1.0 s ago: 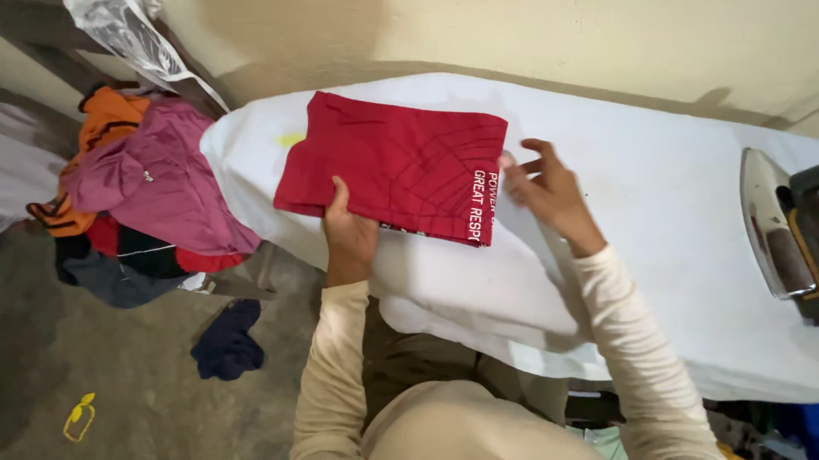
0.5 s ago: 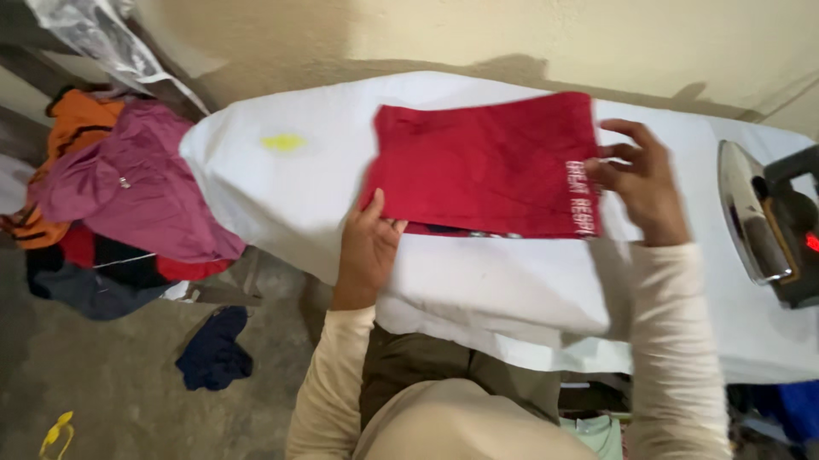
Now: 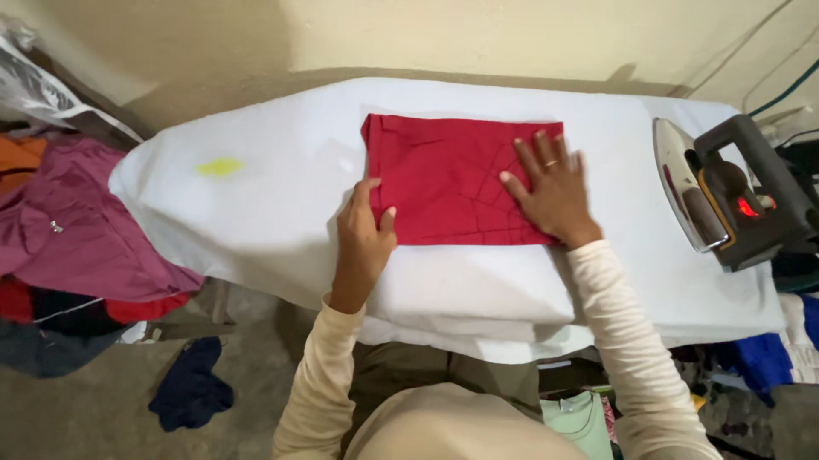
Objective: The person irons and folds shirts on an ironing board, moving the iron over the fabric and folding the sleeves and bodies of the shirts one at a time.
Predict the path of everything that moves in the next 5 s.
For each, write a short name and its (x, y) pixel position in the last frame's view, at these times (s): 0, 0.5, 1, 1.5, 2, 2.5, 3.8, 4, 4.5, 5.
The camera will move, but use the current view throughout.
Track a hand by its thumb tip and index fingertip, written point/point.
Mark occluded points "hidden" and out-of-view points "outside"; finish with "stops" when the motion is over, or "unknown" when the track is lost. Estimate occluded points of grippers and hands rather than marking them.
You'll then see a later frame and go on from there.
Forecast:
dark grey electric iron: (723, 192) (723, 192) (711, 178) (445, 113) (424, 86) (482, 141) (335, 245) (338, 187) (457, 124) (641, 150)
left hand: (394, 204)/(377, 174) (414, 158)/(384, 156) (405, 172)/(369, 154) (394, 198)/(375, 180) (391, 201)/(393, 191) (386, 204)/(389, 195) (369, 209)/(328, 186) (402, 195)/(347, 158) (431, 188)/(391, 153) (429, 192)/(389, 156)
right hand: (508, 172)/(528, 135) (474, 178)/(490, 132) (706, 143)/(754, 155) (440, 128)/(477, 94) (413, 104)/(455, 68) (475, 154)/(516, 124) (369, 208)/(414, 180) (380, 137)/(426, 122) (458, 90)/(512, 77) (609, 123)/(660, 122)

